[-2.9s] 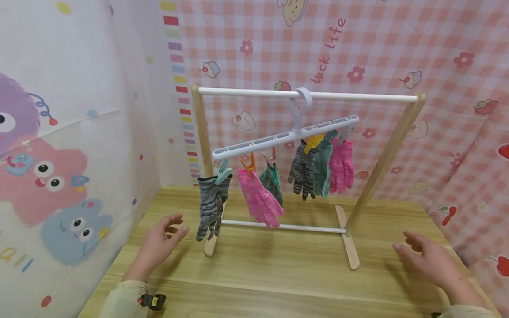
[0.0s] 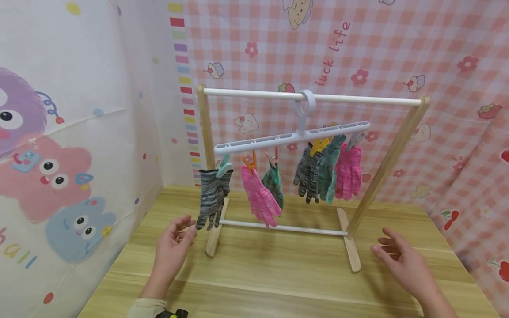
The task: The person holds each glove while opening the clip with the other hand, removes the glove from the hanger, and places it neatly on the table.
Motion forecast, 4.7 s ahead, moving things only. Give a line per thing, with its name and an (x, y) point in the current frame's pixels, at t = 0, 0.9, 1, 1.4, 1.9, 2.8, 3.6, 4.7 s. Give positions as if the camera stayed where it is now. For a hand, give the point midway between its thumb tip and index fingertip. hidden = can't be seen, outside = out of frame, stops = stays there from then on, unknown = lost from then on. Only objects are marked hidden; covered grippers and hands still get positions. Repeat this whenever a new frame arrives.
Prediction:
right hand: (371, 234) (358, 236) (357, 237) (347, 234) (337, 231) (323, 229) (315, 230) (303, 227)

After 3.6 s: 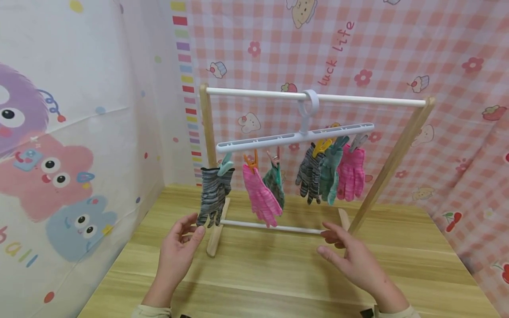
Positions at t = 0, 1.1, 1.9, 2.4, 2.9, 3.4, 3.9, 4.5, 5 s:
left hand: (202, 217) (204, 213) (203, 209) (200, 204) (200, 199) (200, 194) (201, 189) (203, 184) (207, 182)
right hand: (316, 231) (304, 228) (299, 225) (294, 223) (291, 224) (287, 222) (285, 219) (283, 210) (278, 204)

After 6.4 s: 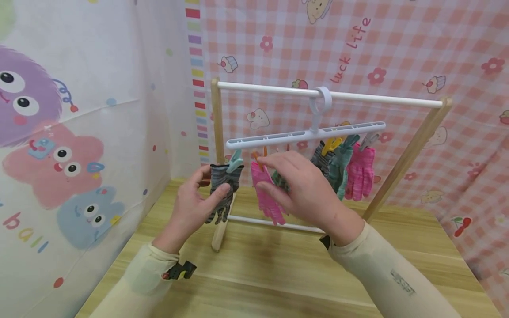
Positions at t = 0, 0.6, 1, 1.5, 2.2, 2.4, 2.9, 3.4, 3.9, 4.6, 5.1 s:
gray striped glove: (225, 187) (224, 189) (224, 191) (223, 193) (222, 194) (223, 194) (225, 195) (226, 198) (228, 202) (230, 206) (230, 208)
left hand: (225, 177) (226, 176) (226, 174) (223, 176) (222, 177) (222, 176) (223, 177) (224, 179) (226, 185) (226, 190) (227, 192)
right hand: (256, 173) (241, 154) (234, 153) (227, 162) (227, 166) (227, 166) (229, 166) (228, 167) (227, 165) stops

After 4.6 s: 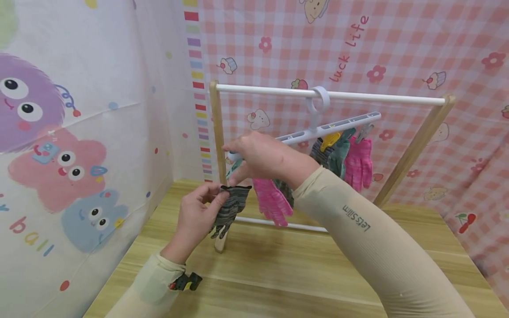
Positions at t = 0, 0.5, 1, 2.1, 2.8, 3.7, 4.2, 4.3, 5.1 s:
gray striped glove: (231, 206) (231, 208) (232, 211) (231, 215) (230, 218) (229, 224) (232, 230) (233, 232) (242, 245)
left hand: (228, 191) (228, 193) (229, 195) (228, 198) (227, 201) (227, 206) (231, 212) (233, 213) (240, 219)
right hand: (225, 165) (224, 166) (226, 163) (232, 156) (274, 173) (312, 207) (319, 219) (319, 220) (320, 227)

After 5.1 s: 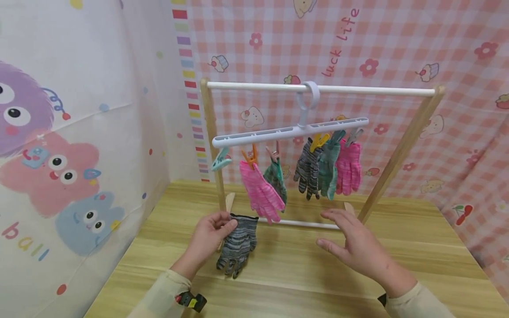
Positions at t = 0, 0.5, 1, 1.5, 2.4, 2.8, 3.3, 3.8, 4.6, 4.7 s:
right hand: (315, 224) (314, 228) (313, 232) (313, 234) (308, 239) (307, 241) stops

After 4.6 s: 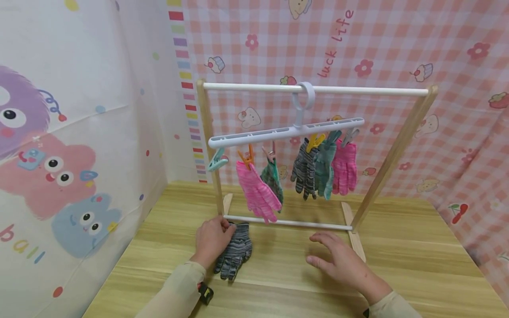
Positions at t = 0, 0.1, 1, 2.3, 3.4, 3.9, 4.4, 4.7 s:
pink glove: (258, 192) (258, 192) (258, 192) (258, 192) (258, 192) (255, 183) (249, 178) (246, 176)
left hand: (232, 224) (233, 223) (244, 205) (240, 189) (250, 180) (252, 171) (248, 169) (243, 171)
right hand: (305, 243) (305, 243) (306, 221) (305, 205) (291, 192) (284, 189) (279, 189) (277, 187)

